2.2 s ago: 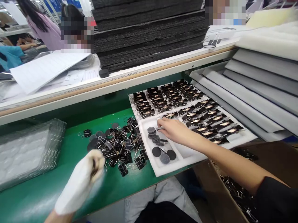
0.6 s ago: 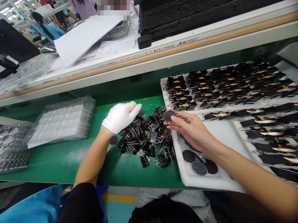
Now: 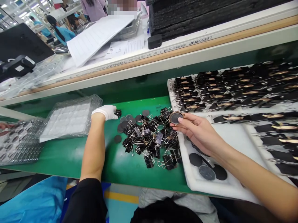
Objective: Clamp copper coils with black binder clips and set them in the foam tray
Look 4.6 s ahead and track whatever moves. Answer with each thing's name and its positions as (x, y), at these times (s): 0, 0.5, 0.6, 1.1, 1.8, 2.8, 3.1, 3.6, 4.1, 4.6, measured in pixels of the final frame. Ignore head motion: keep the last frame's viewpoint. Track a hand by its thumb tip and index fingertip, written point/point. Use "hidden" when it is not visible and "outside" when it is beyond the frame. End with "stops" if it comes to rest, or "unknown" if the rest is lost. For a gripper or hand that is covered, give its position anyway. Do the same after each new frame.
copper coil ring: (176, 118) (176, 118) (176, 118) (173, 128) (175, 130) (182, 115) (181, 117) (192, 112) (179, 126) (180, 127)
dark round pad: (176, 118) (176, 118) (176, 118) (175, 129) (177, 132) (183, 116) (181, 118) (194, 112) (180, 129) (181, 128)
black binder clip: (118, 113) (120, 114) (120, 113) (166, 122) (167, 126) (175, 123) (175, 122) (195, 122) (180, 137) (183, 136)
black binder clip: hidden hidden hidden hidden hidden hidden hidden (155, 121) (167, 117) (170, 124)
left hand: (117, 118)/(115, 112) (121, 113)/(113, 118) (122, 111)/(114, 115) (164, 123)/(159, 129) (168, 131)/(151, 131) (174, 132)/(158, 135) (173, 132)/(157, 135) (159, 126)/(151, 118) (159, 110)/(156, 123) (171, 132)/(152, 134)
right hand: (178, 118)/(175, 119) (178, 118)/(176, 119) (177, 117)/(176, 119) (176, 129)/(170, 125) (178, 132)/(173, 128) (183, 117)/(179, 116) (182, 117)/(180, 120) (194, 109)/(190, 111) (180, 127)/(173, 125) (178, 128)/(174, 129)

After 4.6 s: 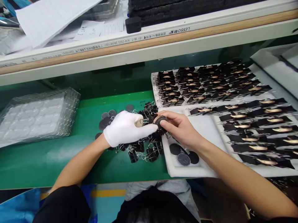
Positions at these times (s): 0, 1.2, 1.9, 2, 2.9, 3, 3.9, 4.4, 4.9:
copper coil ring: (160, 121) (174, 124) (171, 122) (170, 119) (209, 112) (211, 114) hidden hidden hidden
dark round pad: (161, 122) (174, 126) (172, 125) (176, 124) (208, 114) (209, 115) hidden hidden hidden
black binder clip: (162, 130) (183, 122) (180, 122) (177, 119) (227, 115) (226, 117) hidden hidden hidden
black binder clip: (152, 118) (163, 130) (160, 124) (157, 121) (200, 112) (200, 113) hidden hidden hidden
copper coil ring: hidden hidden hidden hidden hidden hidden (37, 159) (37, 159) (71, 146)
left hand: (153, 127)/(134, 130) (155, 137)/(143, 140) (155, 122)/(152, 130) (152, 113)/(152, 129) (147, 121)/(149, 113) (147, 122)/(149, 114) (100, 109)/(99, 108) (54, 148)/(26, 151) (71, 152)/(67, 145)
right hand: (158, 122)/(155, 123) (174, 130)/(170, 126) (169, 125)/(167, 125) (166, 124)/(162, 123) (215, 121)/(214, 116) (214, 120)/(213, 116) (174, 132)/(171, 124) unknown

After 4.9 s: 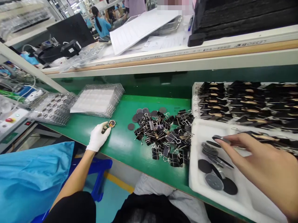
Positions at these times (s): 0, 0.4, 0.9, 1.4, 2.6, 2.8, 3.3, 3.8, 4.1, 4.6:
copper coil ring: (112, 124) (122, 123) (139, 111) (184, 123) (206, 120) (206, 120) (206, 121) (203, 128) (201, 130) (212, 125)
dark round pad: (211, 138) (212, 138) (183, 131) (189, 123) (207, 121) (207, 121) (207, 122) (204, 129) (202, 132) (213, 126)
black binder clip: hidden hidden hidden hidden (179, 130) (182, 132) (177, 123) (193, 123) (189, 127) (189, 128)
left hand: (110, 128)/(108, 123) (126, 126)/(122, 117) (146, 118)/(139, 106) (191, 132)/(186, 120) (174, 137)/(167, 130) (174, 141)/(172, 133) (173, 118)/(171, 120) (188, 126)/(169, 131) (193, 137)/(167, 130) (187, 135)/(167, 131)

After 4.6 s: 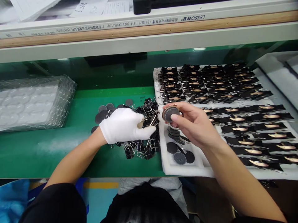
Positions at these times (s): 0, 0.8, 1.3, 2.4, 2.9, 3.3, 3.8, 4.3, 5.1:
copper coil ring: (171, 115) (159, 118) (129, 99) (119, 96) (118, 96) (118, 95) (135, 80) (149, 104) (153, 120)
dark round pad: (172, 115) (160, 118) (129, 99) (119, 96) (118, 96) (118, 95) (134, 80) (151, 103) (154, 122)
black binder clip: (153, 120) (112, 99) (115, 100) hidden (115, 100) (114, 99) (131, 85) (154, 112) hidden
left hand: (153, 128)/(133, 129) (106, 95)/(104, 102) (109, 75)/(107, 82) unknown
right hand: (169, 116)/(166, 109) (158, 117)/(158, 111) (128, 99)/(126, 95) (119, 96)/(119, 95) (118, 97)/(118, 94) (114, 98)/(116, 93) (132, 77)/(133, 76) (148, 103)/(148, 101) (148, 123)/(145, 119)

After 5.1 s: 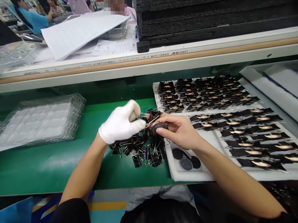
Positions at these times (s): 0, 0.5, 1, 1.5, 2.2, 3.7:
copper coil ring: (159, 128) (161, 127) (183, 117) (183, 127) (174, 121) (195, 146)
dark round pad: (160, 129) (161, 129) (185, 118) (185, 129) (175, 123) (194, 149)
black binder clip: hidden hidden (195, 116) (195, 125) hidden (207, 148)
black binder clip: (151, 118) (153, 119) (169, 123) (173, 132) (164, 122) (183, 147)
left hand: (145, 121)/(136, 118) (153, 127)/(136, 127) (163, 130)/(148, 133) (171, 139)/(153, 138) (157, 117)/(156, 137) (185, 150)/(181, 149)
right hand: (155, 130)/(152, 127) (156, 130)/(155, 130) (179, 123)/(179, 117) (183, 133)/(179, 130) (176, 122)/(168, 119) (195, 153)/(196, 139)

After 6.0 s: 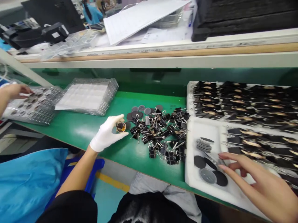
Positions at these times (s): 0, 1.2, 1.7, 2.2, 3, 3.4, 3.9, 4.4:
copper coil ring: (121, 126) (194, 116) (194, 118) (206, 116) (200, 129) (200, 134) (192, 137) (212, 116)
dark round pad: (221, 161) (194, 121) (193, 119) (206, 117) (200, 131) (199, 136) (192, 139) (211, 117)
black binder clip: hidden hidden hidden (170, 128) (185, 120) (187, 127) (184, 129) (189, 123)
left hand: (126, 131)/(124, 116) (194, 126)/(211, 101) (192, 120)/(194, 114) (165, 128)/(159, 127) (183, 124)/(174, 117) (188, 139)/(165, 128) (185, 139)/(166, 132) (188, 129)/(168, 130)
right hand: (222, 165)/(221, 158) (196, 121)/(199, 116) (194, 124)/(193, 115) (207, 116)/(206, 115) (200, 131)/(199, 126) (198, 135)/(196, 132) (192, 138)/(188, 135) (215, 117)/(211, 114)

